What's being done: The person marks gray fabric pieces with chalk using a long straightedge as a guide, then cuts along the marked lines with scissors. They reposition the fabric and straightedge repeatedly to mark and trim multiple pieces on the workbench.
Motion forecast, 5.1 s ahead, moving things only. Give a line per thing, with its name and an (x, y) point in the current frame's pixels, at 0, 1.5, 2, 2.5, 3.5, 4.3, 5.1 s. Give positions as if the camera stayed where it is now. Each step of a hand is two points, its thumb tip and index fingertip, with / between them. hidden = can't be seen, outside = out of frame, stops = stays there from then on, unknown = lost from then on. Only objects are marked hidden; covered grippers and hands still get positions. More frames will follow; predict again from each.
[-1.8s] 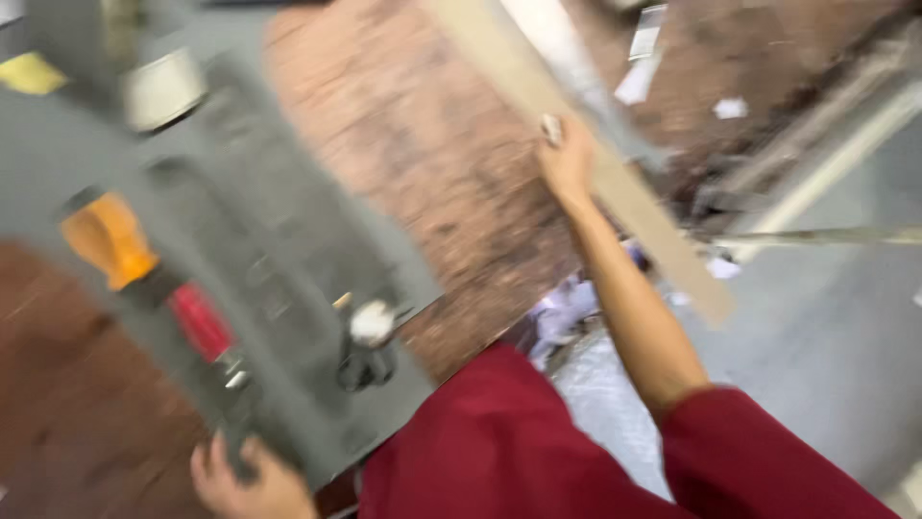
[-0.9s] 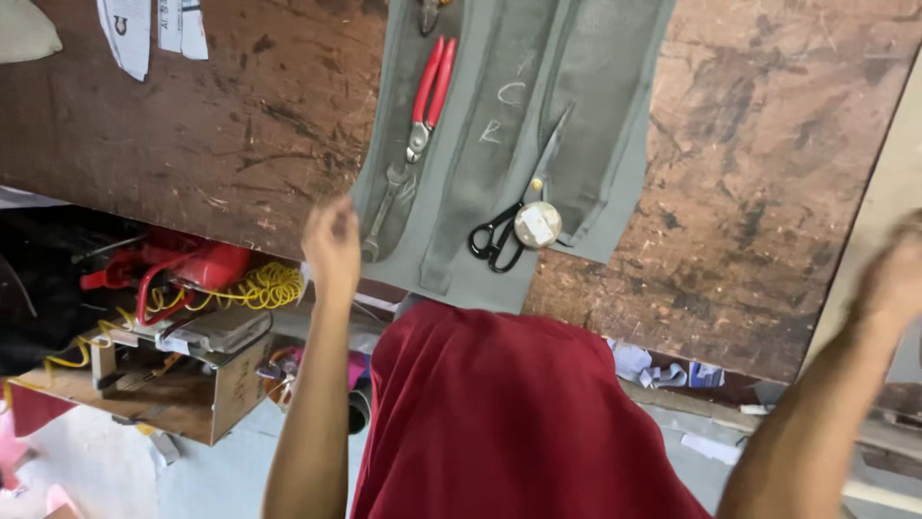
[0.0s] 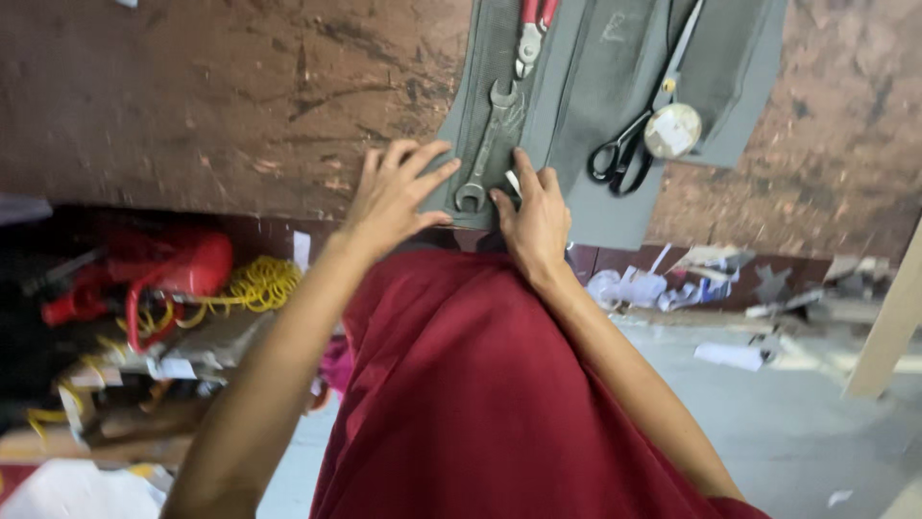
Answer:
long tan straightedge: (905, 296) outside outside outside outside outside outside
white chalk pencil: (513, 182) hidden hidden hidden (440, 278) (431, 284) (448, 279)
left hand: (444, 226)/(457, 161) (428, 10)/outside (420, 17)/outside outside outside outside outside
right hand: (496, 192)/(518, 151) outside unknown

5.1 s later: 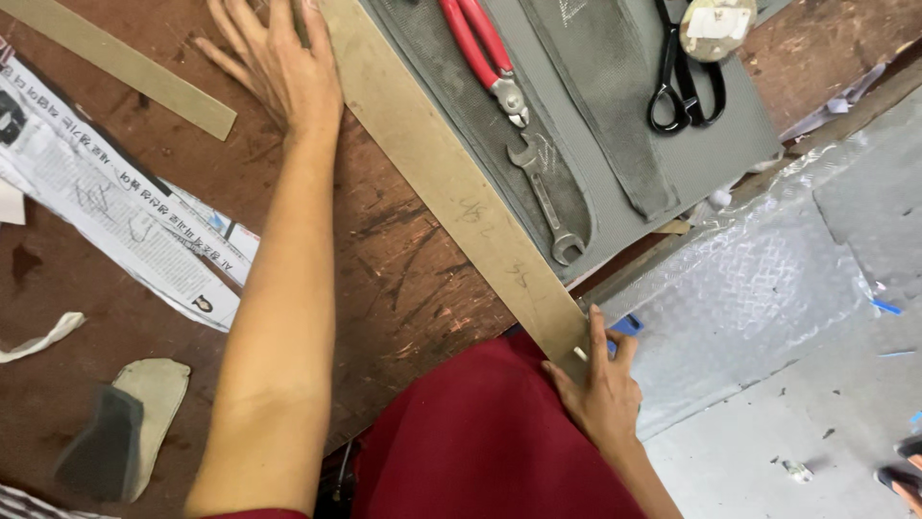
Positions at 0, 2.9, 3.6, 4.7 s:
white chalk pencil: (581, 353) (608, 326) (610, 327) (636, 265)
left hand: (305, 4)/outside (355, 59)/outside (362, 52)/outside (366, 75)/outside
right hand: (545, 368)/(599, 308) (589, 323)/(587, 311) (589, 322)/(586, 310) (615, 255)/(598, 248)

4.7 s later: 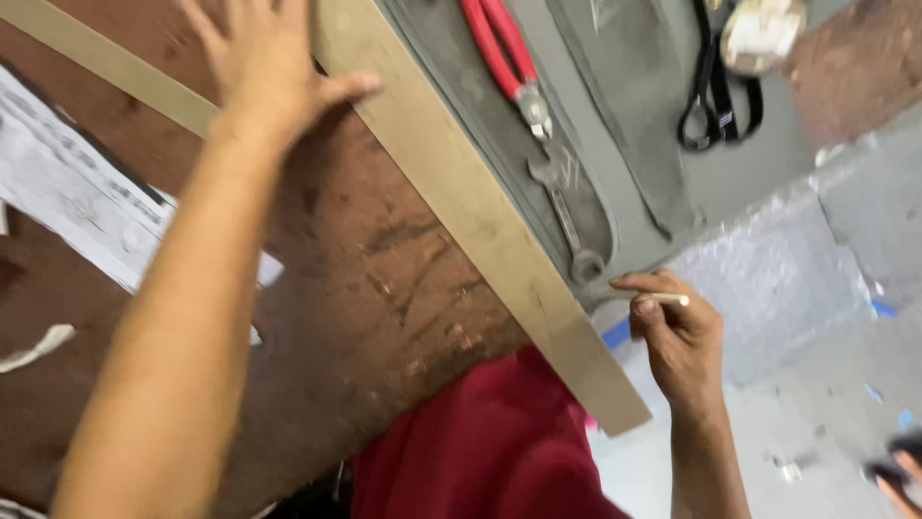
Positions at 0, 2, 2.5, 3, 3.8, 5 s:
long tan straightedge: (396, 108) (539, 271) (444, 333) hidden outside outside
white chalk pencil: (655, 298) (621, 307) (630, 353) (722, 276) outside (616, 148)
left hand: (379, 91)/outside (380, 64)/(327, 3) (296, 144)/(268, 113) outside (494, 262)/(473, 244) (553, 271)/(521, 218)
right hand: (635, 289)/(615, 277) (591, 349)/(607, 322) (612, 387)/(616, 382) (610, 361)/(685, 291) outside (589, 197)/(596, 187)

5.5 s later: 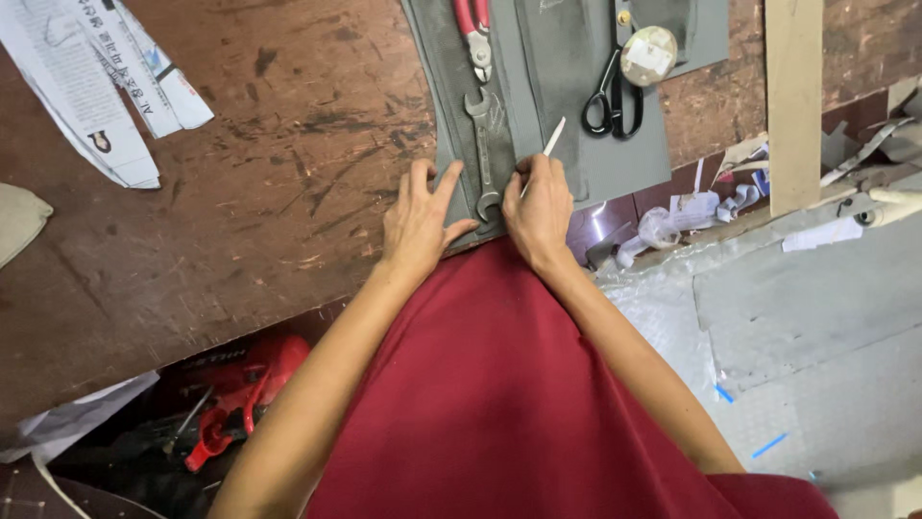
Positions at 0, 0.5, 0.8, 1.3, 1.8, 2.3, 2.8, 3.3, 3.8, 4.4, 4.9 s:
left hand: (473, 227)/(457, 164) (476, 230)/(458, 163) (478, 230)/(459, 163) (480, 229)/(462, 160) (479, 230)/(465, 155) (481, 230)/(465, 155) (482, 229)/(476, 153) (490, 217)/(495, 153) (465, 196)/(457, 142) (459, 219)/(452, 172) (459, 220)/(453, 172)
right hand: (516, 175)/(525, 167) (518, 175)/(529, 169) (519, 178)/(530, 170) (517, 172)/(535, 165) (517, 171)/(532, 165) (522, 175)/(529, 157) (523, 184)/(534, 159) (522, 199)/(539, 170) (524, 199)/(540, 169) (527, 187)/(537, 172) (532, 189)/(539, 174)

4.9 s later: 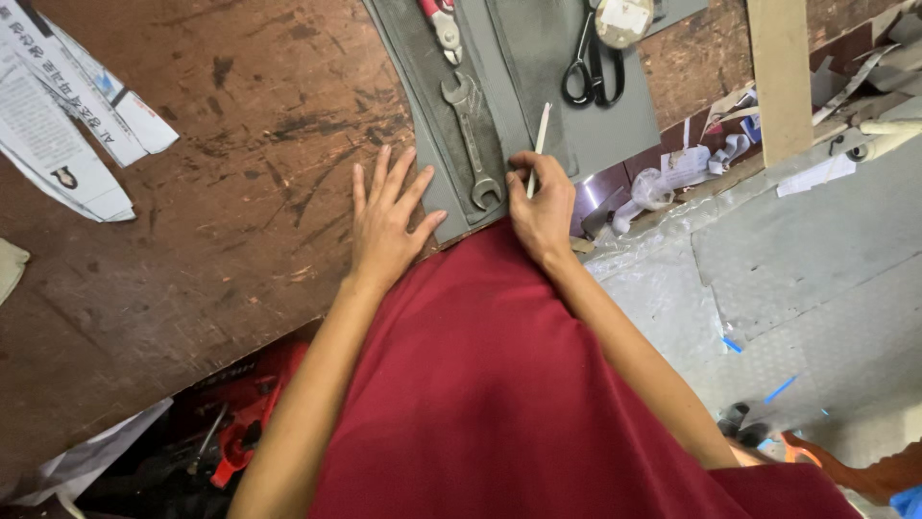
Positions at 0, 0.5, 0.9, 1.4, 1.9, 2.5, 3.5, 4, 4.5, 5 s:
white chalk pencil: (539, 141) (528, 137) (523, 141) (532, 138) outside outside hidden hidden hidden hidden
black-handled scissors: (592, 33) (592, 33) (592, 33) (592, 33) (592, 33) (592, 33) (608, 66) (528, 323) (511, 314) (503, 299)
left hand: (443, 216)/(430, 169) (445, 218)/(431, 167) (467, 221)/(449, 165) (468, 223)/(447, 162) (447, 204)/(427, 165) (389, 225)/(374, 205) (432, 237)/(423, 203) (441, 253)/(435, 217) (438, 248)/(434, 237) (436, 248)/(433, 236)
right hand: (512, 175)/(518, 160) (512, 176)/(509, 160) (507, 188)/(509, 162) (515, 185)/(516, 156) outside (657, 15)/outside (634, 100)/(615, 121) (565, 380)/(545, 359) (536, 371)/(522, 348) (520, 359)/(513, 329)

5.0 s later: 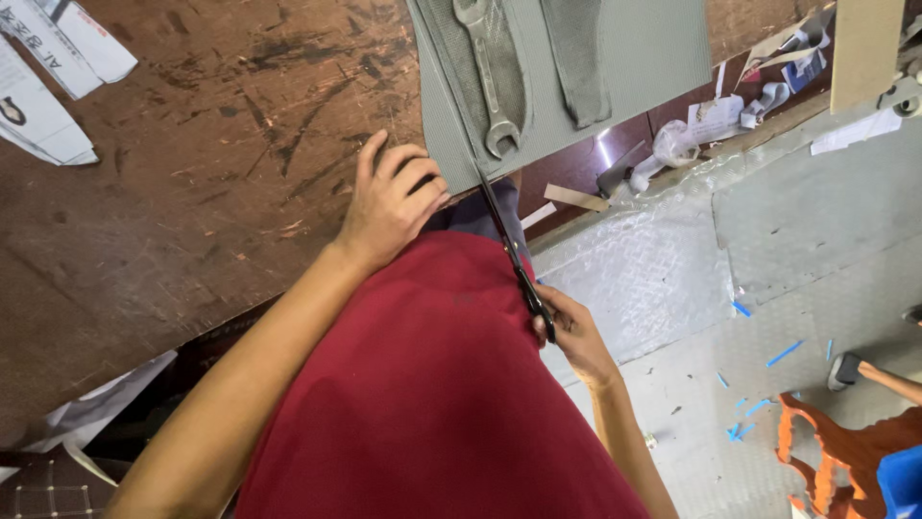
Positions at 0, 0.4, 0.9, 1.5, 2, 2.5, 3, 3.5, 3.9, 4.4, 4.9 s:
black-handled scissors: (514, 257) (513, 254) (511, 251) (503, 233) (497, 210) (488, 189) (479, 169) (473, 139) (466, 118) (456, 93) (444, 67)
left hand: (444, 199)/(440, 185) (446, 190)/(434, 143) (446, 192)/(435, 145) (446, 191)/(437, 146) (447, 194)/(438, 147) (446, 195)/(440, 148) (446, 194)/(441, 149) (448, 195)/(441, 149) (447, 197)/(441, 152) (445, 188)/(442, 154) (431, 177)/(439, 161)
right hand: (531, 321)/(524, 289) (530, 319)/(524, 287) (532, 314)/(524, 285) (524, 298)/(519, 269) (516, 279)/(513, 252) (510, 258)/(506, 233) (502, 236)/(496, 214) (496, 216)/(490, 193) (489, 200)/(480, 180) (481, 174)/(472, 158) (474, 150)/(464, 139)

